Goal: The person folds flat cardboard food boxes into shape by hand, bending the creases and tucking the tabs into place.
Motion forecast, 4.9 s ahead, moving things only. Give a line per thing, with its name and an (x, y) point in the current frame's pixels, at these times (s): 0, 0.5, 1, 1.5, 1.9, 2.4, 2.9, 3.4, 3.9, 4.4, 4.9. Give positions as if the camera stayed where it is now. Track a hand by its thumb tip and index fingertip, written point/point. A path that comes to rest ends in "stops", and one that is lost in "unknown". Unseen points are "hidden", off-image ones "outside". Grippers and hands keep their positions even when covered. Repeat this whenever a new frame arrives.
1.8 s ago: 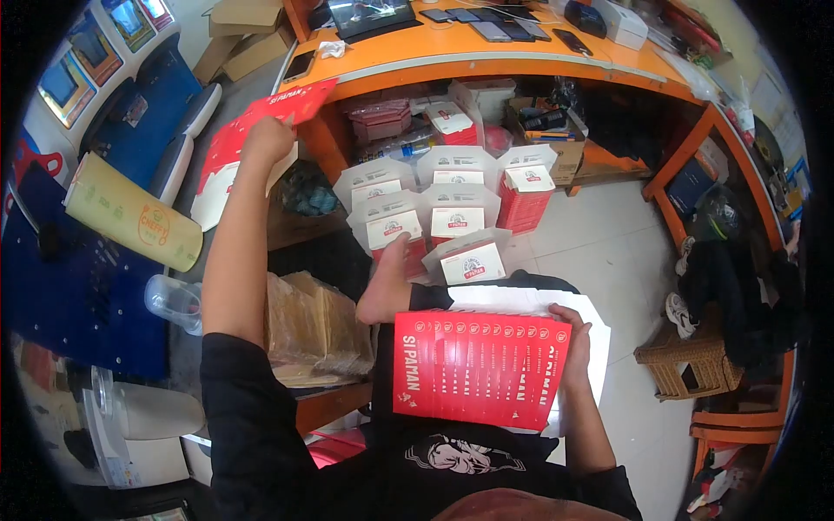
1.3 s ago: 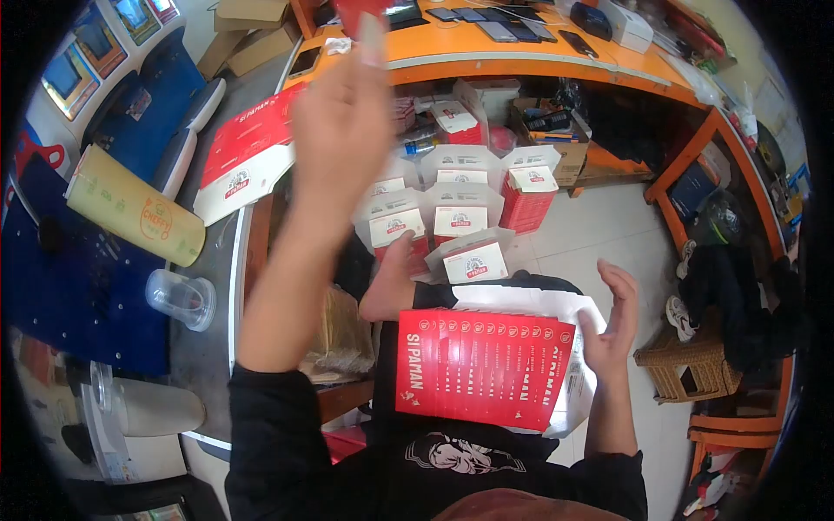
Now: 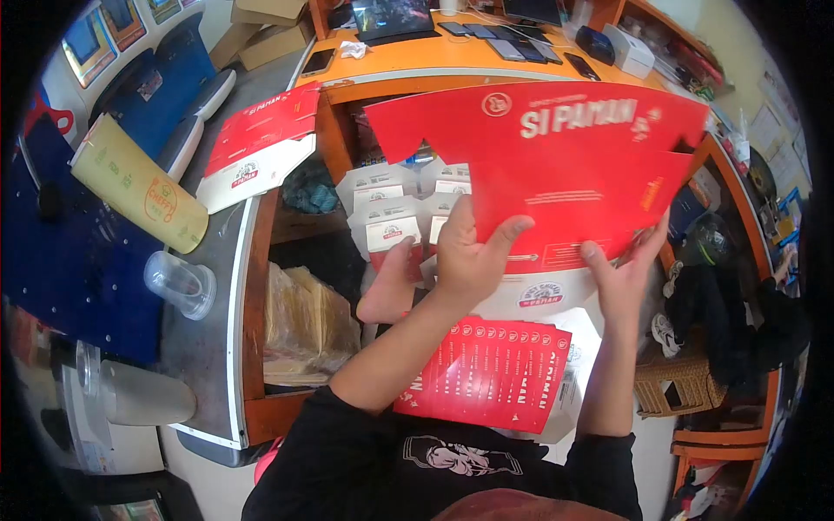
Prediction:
red and white cardboard food box: (560, 189) (612, 174) (633, 176) (622, 186) (607, 241) (584, 261) (602, 254) (611, 281) (584, 268) (525, 237) (511, 260)
left hand: (526, 215)/(508, 187) (590, 234)/(573, 178) (572, 150)/(453, 85) (571, 142)/(553, 124) (583, 294)/(568, 175) (507, 315)/(541, 290) (548, 329)/(551, 308) (549, 366)/(562, 352) (553, 360)/(550, 361) (548, 339)/(562, 323) (527, 358)/(542, 344)
right hand: (585, 240)/(656, 197) (643, 252)/(663, 193) (643, 238)/(642, 218) (660, 226)/(712, 213) (666, 285)/(674, 241) (661, 305)/(664, 280) (666, 266)/(689, 234) (665, 334)/(704, 285) (628, 398)/(658, 379) (596, 352)/(603, 343) (573, 363)/(575, 351)

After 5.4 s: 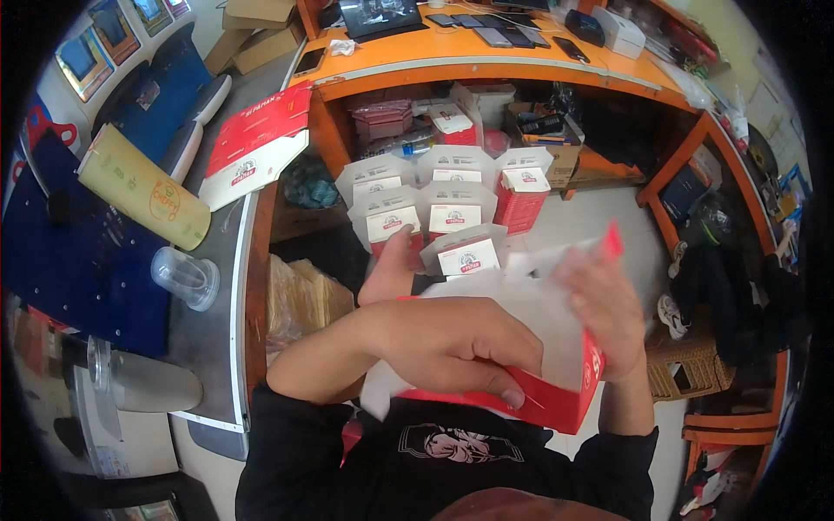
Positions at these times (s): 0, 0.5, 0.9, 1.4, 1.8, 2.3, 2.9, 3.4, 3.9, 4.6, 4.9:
red and white cardboard food box: (547, 332) (536, 242) (529, 205) (515, 202) (548, 312) (540, 318) (553, 259) (544, 275) (549, 260) (506, 262) (472, 265)
left hand: (513, 403)/(519, 395) (543, 241)/(556, 212) (522, 185)/(541, 170) (546, 290)/(564, 247) (524, 360)/(548, 338) (527, 377)/(532, 370) (523, 381)/(543, 341) (511, 334)/(531, 316) (506, 293)/(510, 275) (498, 314)/(494, 313) (472, 337)/(480, 329)
right hand: (556, 336)/(569, 286) (519, 332)/(552, 304) (514, 310)/(530, 292) (535, 302)/(549, 297) (538, 348)/(586, 240) (528, 364)/(585, 245) (590, 232)/(552, 228) (577, 321)/(591, 270) (595, 282)/(605, 274) (540, 316)/(545, 292) (519, 325)/(511, 301)

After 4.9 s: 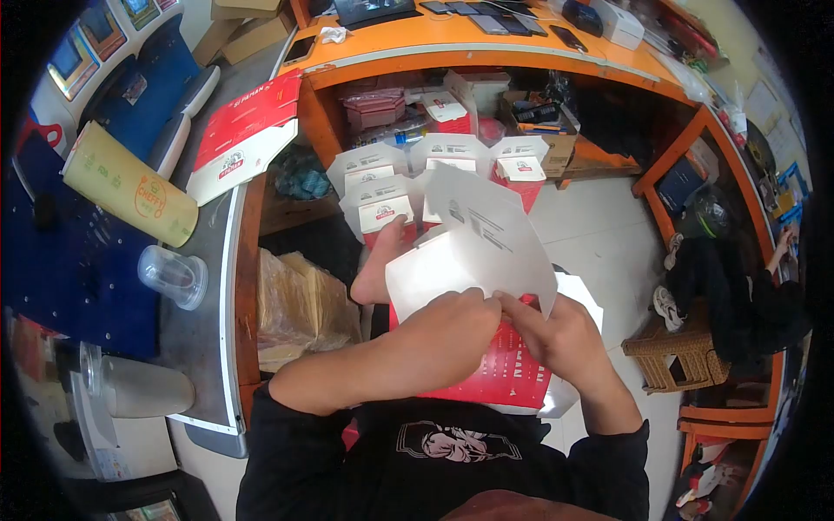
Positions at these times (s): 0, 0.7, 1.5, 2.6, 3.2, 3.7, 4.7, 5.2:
red and white cardboard food box: (469, 260) (472, 247) (492, 231) (552, 265) (531, 269) (532, 242) (619, 277) (589, 333)
stack of nested red food boxes: (487, 373) (487, 373) (487, 373) (487, 373) (487, 373) (487, 373) (487, 373) (482, 348)
left hand: (469, 335)/(478, 327) (488, 235)/(491, 227) (480, 187)/(500, 180) (502, 257)/(489, 234) (450, 251)/(454, 208) (492, 292)/(452, 199) (600, 264)/(582, 191) (560, 310)/(553, 303)
right hand: (519, 322)/(511, 298) (476, 337)/(507, 292) (531, 321)/(536, 314) (556, 320)/(596, 253) (594, 277)/(595, 233) (579, 308)/(558, 264) (589, 355)/(590, 342) (560, 389)/(558, 388)

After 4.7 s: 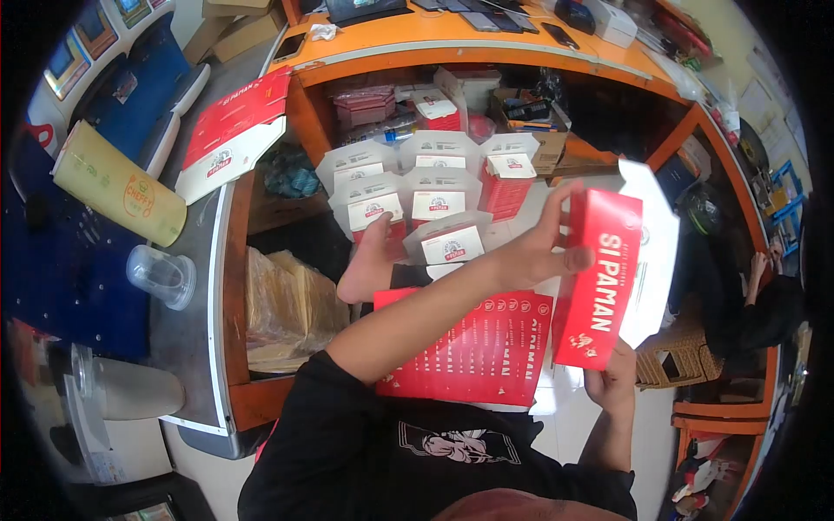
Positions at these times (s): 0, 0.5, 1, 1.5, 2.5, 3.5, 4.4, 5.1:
red and white cardboard food box: (610, 274) (581, 330) (565, 332) (562, 333) (558, 332) (558, 332) (547, 329) (548, 339)
stack of nested red food boxes: (467, 352) (465, 346) (458, 343) (456, 343) (453, 344) (449, 349) (457, 352) (457, 356)
left hand: (590, 260)/(572, 187) (550, 307)/(543, 300) (539, 298)/(535, 292) (534, 295)/(530, 289) (530, 303)/(523, 292) (529, 307)/(530, 293) (531, 313)/(531, 293) (540, 314)/(508, 305)
right hand: (580, 352)/(580, 340) (552, 387)/(549, 386) (535, 392)/(532, 389) (537, 387)/(533, 389) (542, 388)/(545, 371) (548, 395)/(545, 379) (525, 312)/(528, 291) (568, 290)/(534, 274)

